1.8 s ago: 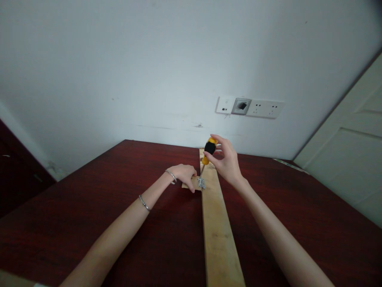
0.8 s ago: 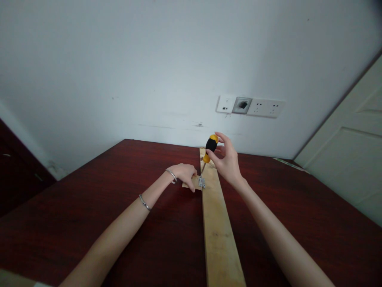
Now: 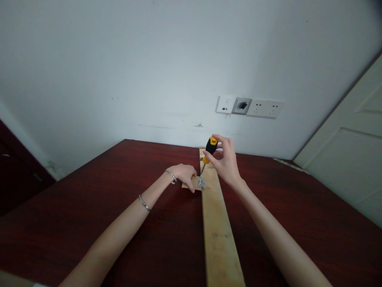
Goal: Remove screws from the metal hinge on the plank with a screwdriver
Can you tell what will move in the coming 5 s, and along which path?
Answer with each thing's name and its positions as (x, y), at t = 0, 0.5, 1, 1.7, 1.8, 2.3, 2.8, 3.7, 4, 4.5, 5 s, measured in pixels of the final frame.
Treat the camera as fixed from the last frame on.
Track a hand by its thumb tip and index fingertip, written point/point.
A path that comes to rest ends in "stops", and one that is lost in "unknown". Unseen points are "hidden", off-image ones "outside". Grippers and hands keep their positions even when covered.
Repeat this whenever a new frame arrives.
right hand: (207, 152)/(211, 136) (205, 153)/(210, 137) (208, 153)/(209, 136) (206, 153)/(210, 137) (208, 152)/(211, 134) (209, 151)/(213, 134) (210, 151)/(214, 130) (204, 149)/(207, 136) (205, 148)/(202, 131) (207, 146)/(202, 133) (210, 146)/(204, 131)

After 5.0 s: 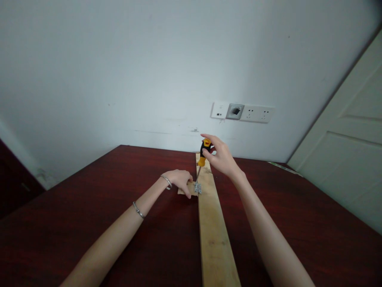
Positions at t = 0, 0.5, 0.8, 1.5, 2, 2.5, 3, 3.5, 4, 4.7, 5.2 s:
yellow and black screwdriver: (203, 158) (209, 154) (214, 151) (219, 150) stops
left hand: (191, 199)/(188, 187) (190, 200)/(189, 188) (189, 202)/(191, 185) (191, 185)/(193, 182) stops
right hand: (205, 151)/(199, 136) (212, 146)/(207, 131) (218, 143)/(214, 128) (224, 142)/(220, 126) stops

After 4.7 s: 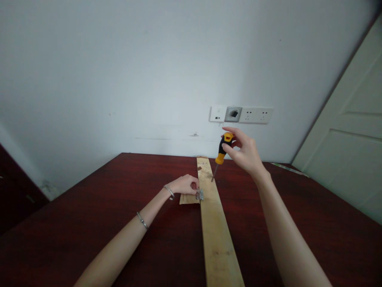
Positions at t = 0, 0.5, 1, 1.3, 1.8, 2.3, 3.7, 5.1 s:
yellow and black screwdriver: (221, 155) (220, 155) (221, 155) (220, 155) (209, 163) (204, 167) (223, 155) (213, 161)
small metal screw: (199, 191) (198, 191) (198, 191) (199, 191) (198, 192) (197, 192) hidden (128, 191)
left hand: (195, 193)/(196, 191) (195, 193)/(197, 193) (196, 193)/(197, 192) (196, 193)/(197, 192) (196, 193)/(197, 193) (195, 193)/(196, 193) (145, 181)/(146, 182) (187, 200)/(192, 182)
right hand: (225, 146)/(221, 129) (224, 146)/(220, 131) (225, 147)/(220, 130) (225, 147)/(220, 131) (212, 152)/(208, 142) (206, 160)/(202, 151) (229, 145)/(228, 132) (215, 148)/(213, 136)

